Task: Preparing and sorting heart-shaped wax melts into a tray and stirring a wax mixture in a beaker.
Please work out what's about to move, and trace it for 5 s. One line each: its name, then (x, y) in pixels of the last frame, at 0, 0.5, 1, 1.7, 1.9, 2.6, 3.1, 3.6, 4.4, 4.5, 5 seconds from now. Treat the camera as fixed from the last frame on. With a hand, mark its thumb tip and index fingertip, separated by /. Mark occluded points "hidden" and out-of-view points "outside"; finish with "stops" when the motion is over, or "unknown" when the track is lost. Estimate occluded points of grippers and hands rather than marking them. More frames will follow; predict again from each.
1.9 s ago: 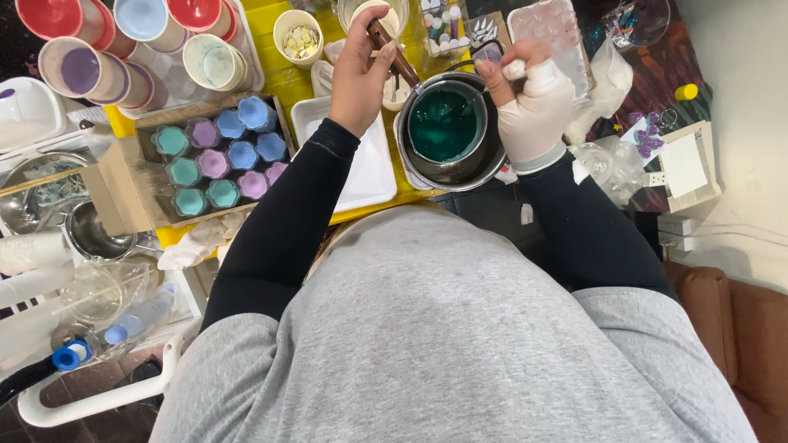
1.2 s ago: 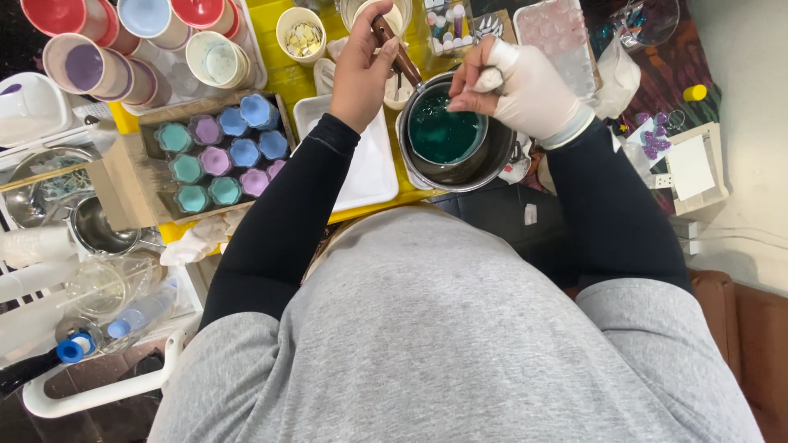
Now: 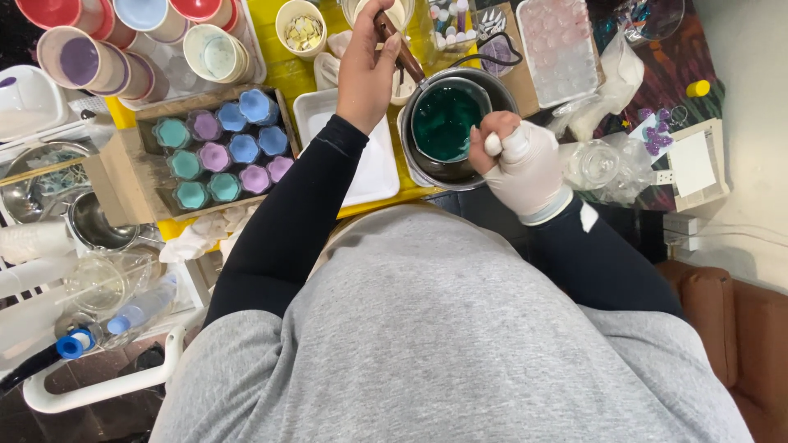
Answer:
metal stirrer with white wrapped handle: (488, 141) (480, 128) (479, 155) (494, 154) (494, 148) (504, 112) stops
small steel melting pot with wooden handle: (448, 121) (449, 129) (454, 132) (451, 129) (455, 125) (466, 93) stops
left hand: (396, 41)/(389, 4) (402, 47)/(396, 8) (403, 48)/(396, 5) (402, 48)/outside (404, 46)/outside outside outside outside outside outside outside
right hand: (471, 133)/(483, 132) (475, 125)/(497, 118) (479, 159)/(493, 155) (494, 164)/(507, 164) (494, 161)/(511, 159) (519, 159)/(584, 128) (522, 159)/(585, 123) (516, 153)/(574, 116) (521, 152)/(563, 119) (521, 153)/(563, 119) (520, 156)/(558, 124)

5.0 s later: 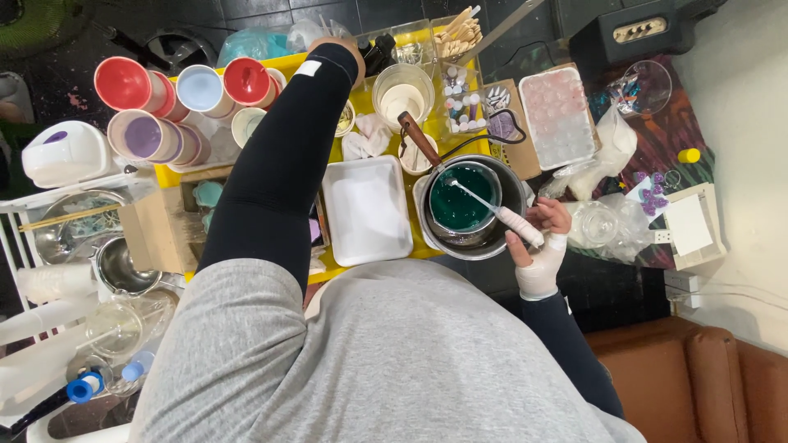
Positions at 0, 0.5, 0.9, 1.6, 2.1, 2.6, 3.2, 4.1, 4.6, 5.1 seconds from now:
small dye bottle: hidden hidden hidden hidden hidden hidden (346, 66) (331, 80) hidden hidden
left hand: (349, 71)/(343, 64) (348, 74)/(343, 68) (345, 61)/(344, 58) (351, 57)/(349, 51) (346, 56)/(346, 53) (343, 55)/(345, 56) (334, 58)/(334, 55) (315, 84)/(318, 72) (318, 74)/(315, 74) (327, 91)/(312, 66)
right hand: (507, 234)/(540, 207) (505, 236)/(537, 209) (505, 237)/(534, 211) (506, 233)/(533, 208) (504, 231)/(527, 206) (502, 232)/(524, 208) (501, 227)/(525, 201) stops

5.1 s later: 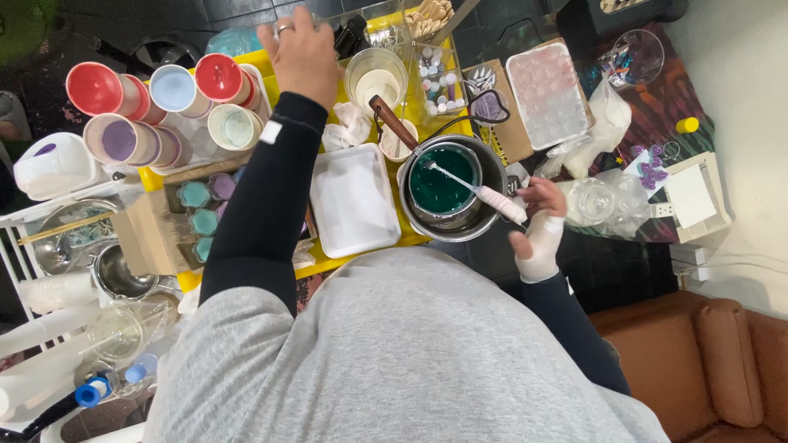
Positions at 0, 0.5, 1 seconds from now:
left hand: (335, 64)/(320, 36) (369, 214)/(385, 180) (342, 275)/(342, 266)
right hand: (510, 226)/(538, 187) (516, 210)/(537, 197) (364, 257)/(354, 238)

